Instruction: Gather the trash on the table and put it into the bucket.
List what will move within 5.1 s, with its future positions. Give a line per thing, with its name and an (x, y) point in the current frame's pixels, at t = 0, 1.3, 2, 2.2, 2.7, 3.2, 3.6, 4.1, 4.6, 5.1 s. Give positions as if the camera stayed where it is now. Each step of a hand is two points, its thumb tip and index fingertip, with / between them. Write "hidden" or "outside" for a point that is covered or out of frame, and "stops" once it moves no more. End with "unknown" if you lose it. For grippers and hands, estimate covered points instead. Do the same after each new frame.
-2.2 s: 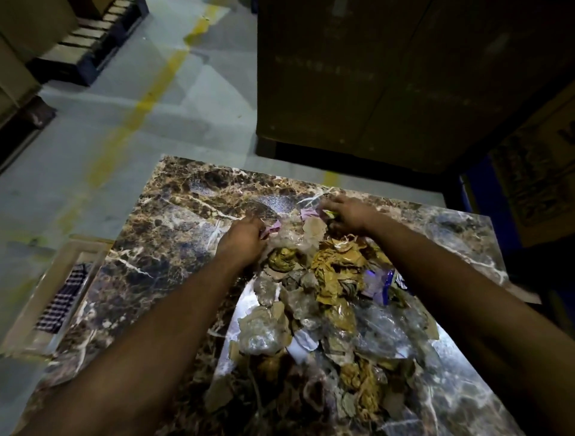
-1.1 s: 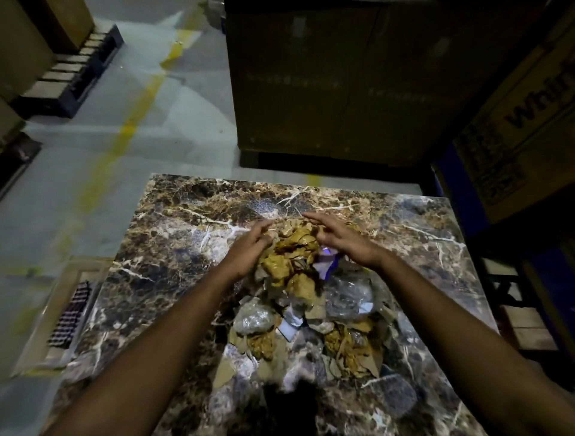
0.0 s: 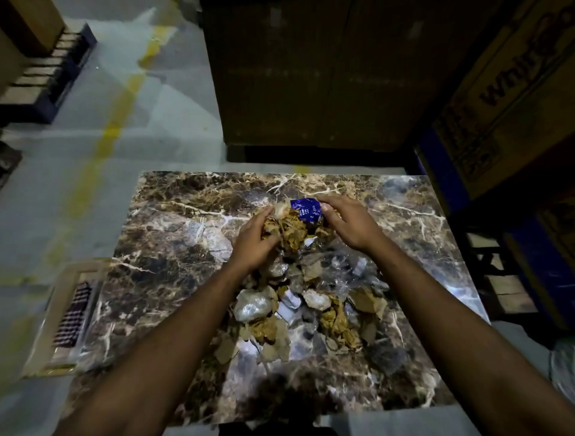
pile of cardboard, tape and plastic scraps: (304, 280) (315, 272) (320, 265) (325, 266) (320, 265) (317, 270) (310, 268) (311, 271) (311, 265) (317, 263)
left hand: (278, 234)/(271, 204) (279, 366)/(240, 293) (310, 329)/(276, 299) (310, 318)/(266, 298) (305, 314)/(252, 293) (294, 318)/(261, 294) (244, 312)/(233, 299) (241, 304)/(240, 301) (225, 243)/(224, 245) (242, 234)/(245, 241)
right hand: (325, 205)/(320, 198) (355, 361)/(398, 298) (362, 326)/(373, 290) (395, 305)/(399, 285) (398, 268)/(393, 256) (380, 301)/(376, 294) (302, 362)/(296, 358) (282, 345)/(275, 332) (394, 232)/(389, 227) (384, 220)/(372, 226)

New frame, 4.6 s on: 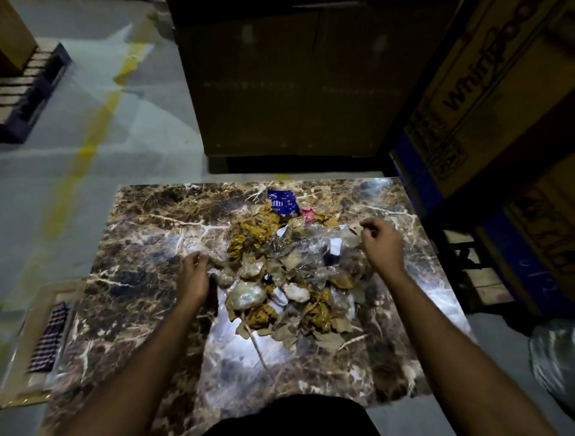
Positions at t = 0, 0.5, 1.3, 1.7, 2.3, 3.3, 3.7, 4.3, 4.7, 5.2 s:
pile of cardboard, tape and plastic scraps: (289, 268) (298, 265) (305, 271) (297, 269) (301, 273) (299, 265) (303, 266) (290, 286) stops
bunch of clear plastic and blue wrappers: (321, 250) (321, 250) (321, 250) (313, 253) (325, 247) (358, 258) (360, 257) (315, 250) (299, 255) (297, 251)
left hand: (203, 252)/(204, 255) (220, 242)/(224, 249) (266, 232)/(255, 221) (272, 245)/(262, 226) (274, 243)/(277, 216) (331, 291)/(328, 256) (311, 266)/(315, 252) (292, 258)/(303, 248) (279, 246)/(283, 242) (280, 250)/(292, 231)
right hand: (365, 232)/(361, 227) (358, 221)/(348, 228) (325, 237)/(331, 215) (310, 250)/(312, 230) (329, 246)/(330, 229) (369, 258)/(376, 242) (380, 259)/(386, 244) (326, 260)/(328, 241) (301, 266)/(298, 240) (275, 262)/(298, 238)

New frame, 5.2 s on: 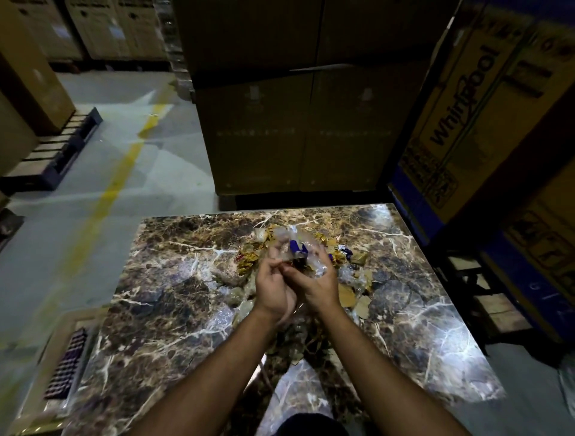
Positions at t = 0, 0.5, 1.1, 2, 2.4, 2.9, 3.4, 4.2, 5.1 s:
bunch of clear plastic and blue wrappers: (298, 256) (335, 269) (333, 267) (307, 250) (307, 244) (305, 237) (310, 241) (284, 265) outside
left hand: (284, 255)/(294, 241) (265, 258)/(275, 252) (323, 293)/(308, 259) (320, 247)/(308, 213) (318, 247)/(312, 229) (280, 190)/(322, 205) (316, 226)/(296, 204) (297, 256)/(277, 249) outside
right hand: (280, 268)/(299, 247) (331, 263)/(342, 261) (345, 251)/(344, 246) (300, 276)/(310, 235) (302, 271)/(320, 219) (299, 236)/(305, 224) (308, 248)/(321, 245) (298, 252)/(277, 244) outside

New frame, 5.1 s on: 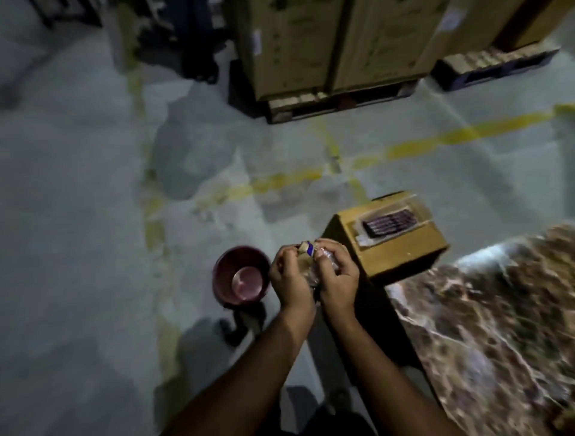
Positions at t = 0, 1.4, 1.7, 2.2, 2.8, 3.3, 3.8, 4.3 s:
bunch of clear plastic and blue wrappers: (312, 265) (240, 269) (241, 269) (245, 271) (245, 271) hidden hidden hidden
left hand: (298, 249)/(305, 252) (231, 281)/(233, 275) (238, 278)/(235, 270) (238, 272)/(229, 258) (404, 286)/(409, 252) outside outside outside
right hand: (317, 251)/(311, 248) (251, 268)/(249, 263) (250, 273)/(243, 268) (252, 265)/(249, 253) (430, 304)/(436, 280) outside outside outside

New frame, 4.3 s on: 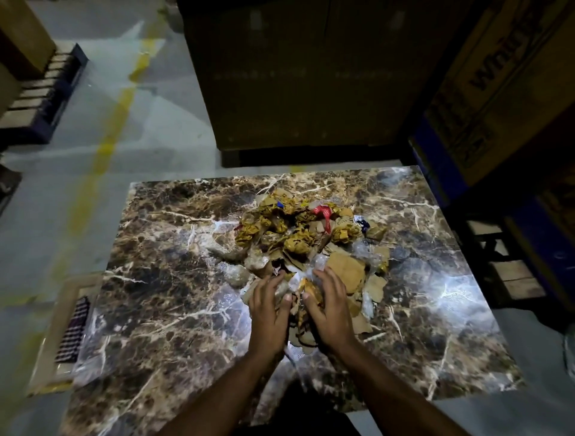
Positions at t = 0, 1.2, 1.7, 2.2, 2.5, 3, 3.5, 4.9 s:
pile of cardboard, tape and plastic scraps: (304, 252) (304, 284) stops
bunch of scraps with white paper: (298, 297) (308, 272) (305, 263) (299, 254) (292, 250) (296, 251) (337, 217) (294, 262)
left hand: (289, 292)/(287, 275) (299, 257)/(296, 263) (300, 244)/(294, 255) (296, 236)/(295, 242) (285, 225)/(288, 221) (264, 214)/(287, 217) (259, 261)/(281, 251) (280, 233)/(283, 222)
right hand: (305, 290)/(312, 270) (329, 239)/(308, 255) (314, 243)/(330, 212) (305, 232)/(303, 222) (288, 233)/(293, 205) (283, 247)/(294, 229) (339, 205)/(355, 199) (288, 238)/(280, 219)

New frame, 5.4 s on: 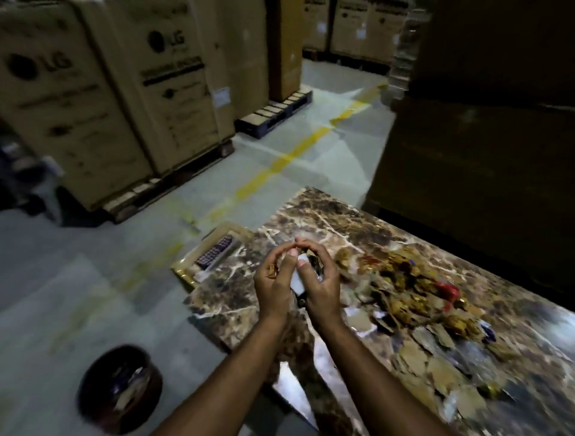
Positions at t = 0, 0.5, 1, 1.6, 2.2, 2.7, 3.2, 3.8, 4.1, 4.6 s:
bunch of scraps with white paper: (300, 276) (63, 319) (61, 368) (114, 380) (126, 375) (126, 375) (126, 375) (126, 375) hidden hidden
left hand: (296, 251)/(298, 244) (27, 304)/(26, 297) (18, 367)/(29, 359) (97, 384)/(96, 377) (128, 394)/(118, 386) (78, 385)/(65, 372) (60, 325)/(64, 297) (317, 336)/(320, 300) (368, 379)/(355, 326) (395, 400)/(384, 345)
right hand: (300, 256)/(296, 244) (20, 306)/(21, 296) (44, 358)/(48, 349) (101, 372)/(112, 367) (126, 394)/(122, 381) (87, 375)/(89, 357) (91, 319)/(112, 294) (347, 360)/(366, 334) (425, 394)/(434, 370) (404, 386)/(416, 364)

